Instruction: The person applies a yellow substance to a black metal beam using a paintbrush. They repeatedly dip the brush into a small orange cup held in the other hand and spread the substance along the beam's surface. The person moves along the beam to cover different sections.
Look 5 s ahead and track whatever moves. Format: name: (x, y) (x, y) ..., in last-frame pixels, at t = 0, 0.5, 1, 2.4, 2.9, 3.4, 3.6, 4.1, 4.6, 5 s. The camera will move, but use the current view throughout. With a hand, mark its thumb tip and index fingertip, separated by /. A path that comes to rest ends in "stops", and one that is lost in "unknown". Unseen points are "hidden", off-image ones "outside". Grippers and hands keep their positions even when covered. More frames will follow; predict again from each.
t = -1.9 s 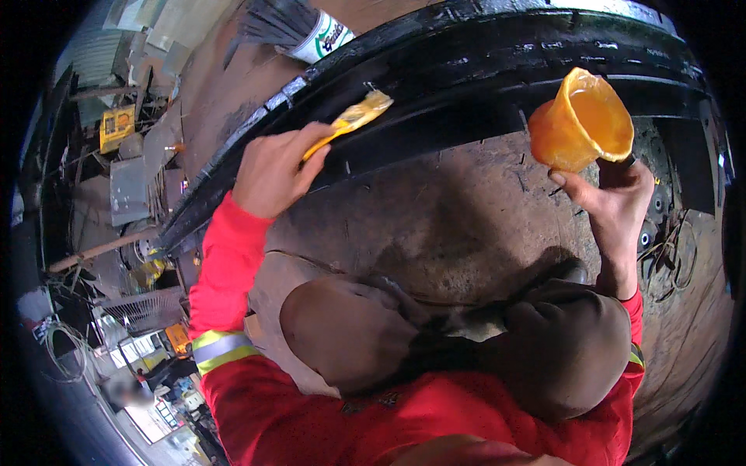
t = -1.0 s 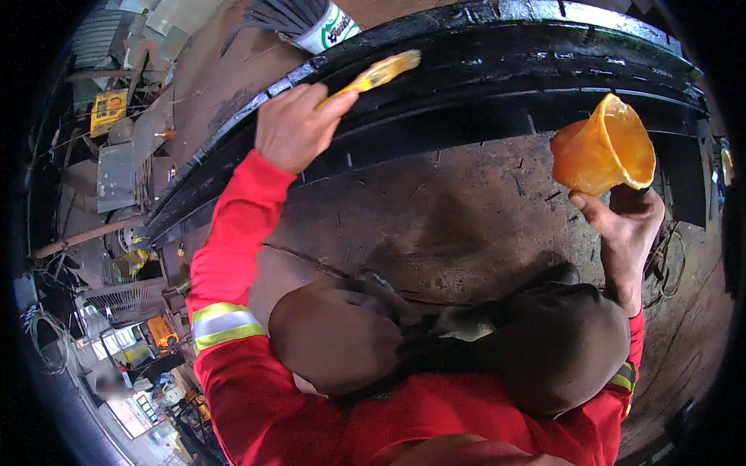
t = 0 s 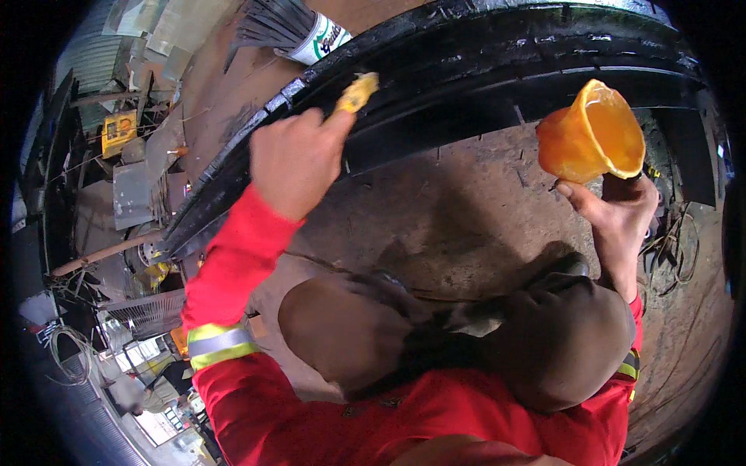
yellow paintbrush: (351, 100) (294, 131) (321, 97) (439, 39) (479, 17) (284, 145) (240, 165) (269, 155) (266, 148) (107, 137)
small orange cup: (591, 134) (593, 127) (536, 63) (599, 171) (602, 167) (486, 110) (421, 110) (374, 135) (397, 101) (389, 109)
left hand: (328, 137)/(338, 123) (287, 159)/(287, 145) (307, 137)/(303, 126) (408, 78)/(426, 58) (450, 53)/(452, 41) (259, 177)/(249, 151) (199, 205)/(187, 176) (245, 186)/(242, 166) (240, 191)/(230, 173) (115, 176)/(103, 148)
right hand: (559, 189)/(582, 143) (566, 178)/(585, 136) (517, 128)/(530, 76) (579, 206)/(595, 176) (579, 206)/(594, 176) (493, 166)/(507, 102) (440, 158)/(440, 95) (399, 171)/(394, 114) (405, 145)/(425, 91) (407, 152)/(421, 97)

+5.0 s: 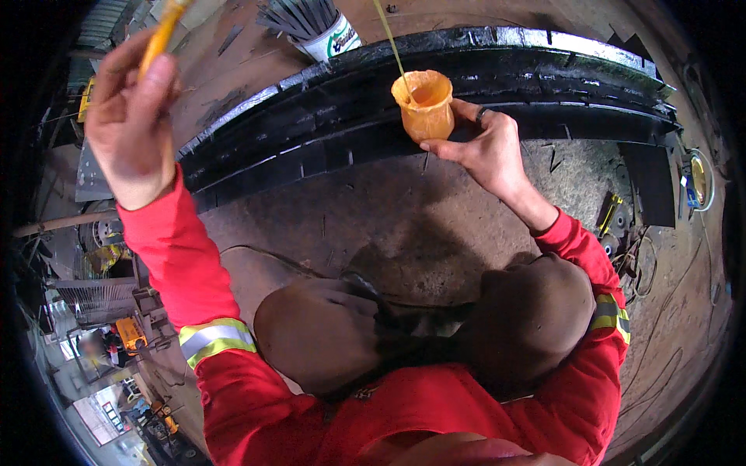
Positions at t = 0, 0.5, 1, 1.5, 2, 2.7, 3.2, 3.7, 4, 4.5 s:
yellow paintbrush: (167, 23) (332, 78) (258, 52) (225, 49) (288, 103) (303, 115) (300, 95) (318, 118) (304, 91) (317, 77)
small orange cup: (424, 106) (432, 91) (442, 90) (470, 80) (535, 78) (516, 89) stops
left hand: (154, 69)/(152, 36) (289, 114)/(278, 92) (244, 96)/(227, 81) (197, 91)/(198, 78) (273, 115)/(268, 110) (293, 127)/(286, 124) (288, 121)/(279, 117) (303, 142)/(293, 140) (292, 109)/(280, 106) (297, 81)/(284, 77)
right hand: (435, 145)/(451, 103) (439, 135)/(458, 93) (443, 136)/(460, 94) (459, 123)/(472, 85) (515, 115)/(534, 83) (498, 130)/(514, 99) (499, 132)/(515, 100) (499, 135)/(514, 102) stops

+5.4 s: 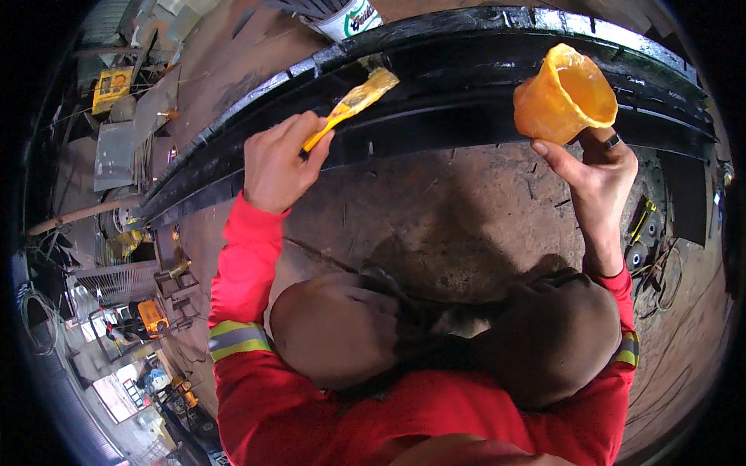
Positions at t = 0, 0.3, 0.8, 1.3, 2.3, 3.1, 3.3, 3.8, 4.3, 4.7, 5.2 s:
yellow paintbrush: (347, 108) (327, 110) (335, 82) (327, 94) (295, 114) (311, 106) (290, 116) (337, 69) (304, 112) (285, 109) (292, 112)
left hand: (328, 131)/(317, 124) (311, 122)/(300, 121) (317, 109)/(310, 126) (314, 114)/(300, 110) (291, 146)/(281, 146) (306, 122)/(288, 124) (288, 138)/(274, 138) (324, 83)/(311, 79) (279, 134)/(284, 117) (262, 133)/(266, 120) (285, 138)/(276, 134)
right hand: (538, 146)/(559, 102) (540, 148)/(561, 102) (542, 150)/(563, 104) (544, 150)/(566, 106) (536, 148)/(555, 108) (538, 154)/(553, 114) (542, 155)/(559, 115) stops

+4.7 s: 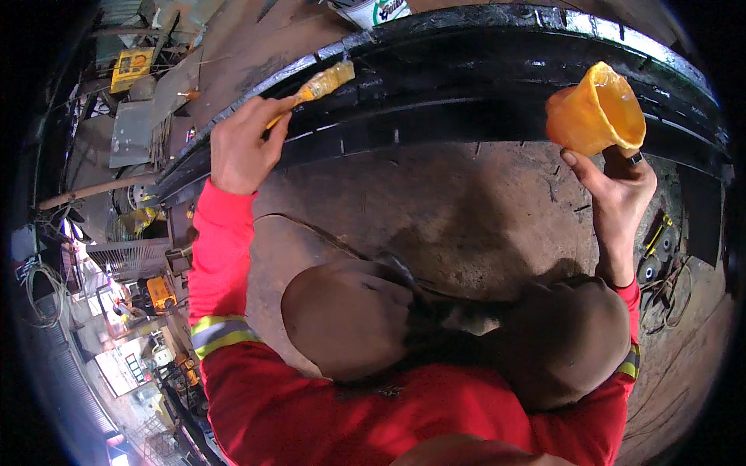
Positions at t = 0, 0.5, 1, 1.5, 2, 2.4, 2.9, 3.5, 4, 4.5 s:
yellow paintbrush: (311, 91) (319, 94) (311, 91) (351, 101) (392, 69) (420, 77) (503, 20) hidden outside hidden
small orange cup: (596, 111) (593, 111) (603, 116) (611, 120) (650, 161) (657, 177) (670, 155) (655, 46) (594, 1) hidden
left hand: (286, 113)/(291, 101) (310, 119)/(300, 115) (303, 112)/(293, 108) (340, 111)/(331, 109) (378, 88)/(364, 84) (400, 87)/(386, 81) (481, 39)/(469, 18) unknown
right hand: (568, 157)/(586, 121) (569, 158)/(587, 121) (574, 161)/(594, 125) (584, 162)/(604, 128) (623, 187)/(639, 171) (634, 202)/(650, 183) (652, 178)/(669, 152) unknown

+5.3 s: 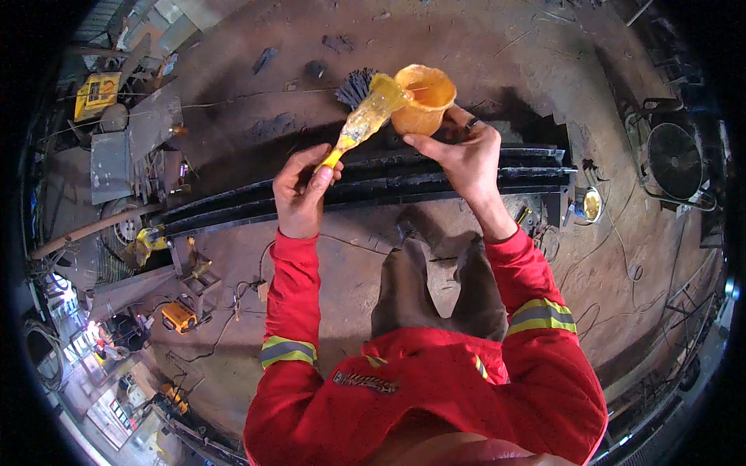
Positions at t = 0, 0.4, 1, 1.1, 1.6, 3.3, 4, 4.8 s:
yellow paintbrush: (357, 130) (343, 148) (386, 173) (385, 170) (395, 166) (395, 169) (404, 172) (381, 173)
small orange cup: (422, 100) (473, 94) (481, 132) (475, 137) (489, 146) (484, 157) (485, 159) (477, 157)
left hand: (328, 171)/(326, 147) (336, 186)/(335, 166) (370, 178)/(370, 172) (373, 173)/(374, 167) (384, 165)/(388, 164) (386, 166)/(389, 164) (395, 175)/(395, 172) (370, 165)/(377, 165)
right hand: (411, 138)/(429, 104) (459, 119)/(471, 101) (474, 149)/(484, 134) (470, 152)/(479, 139) (478, 158)/(489, 153) (471, 171)/(482, 162) (471, 172)/(483, 164) (463, 169)/(475, 161)

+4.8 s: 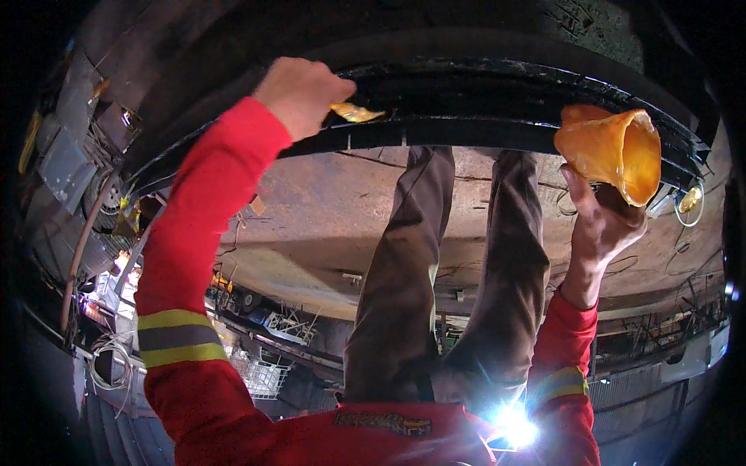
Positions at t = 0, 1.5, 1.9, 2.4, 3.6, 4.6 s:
yellow paintbrush: (349, 111) (395, 144) (469, 163) (443, 100) (658, 204) (598, 262)
small orange cup: (610, 151) (650, 171) (657, 191) (656, 193) (677, 131) (666, 135)
left hand: (319, 99)/(338, 91) (378, 157)/(362, 163) (458, 185)/(444, 190) (418, 94)/(427, 90) (604, 272)/(601, 208) (483, 323)/(481, 343)
right hand: (566, 170)/(601, 150) (623, 185)/(640, 182) (627, 209)/(646, 196) (631, 207)/(651, 190) (649, 173)/(712, 150) (620, 200)/(680, 143)

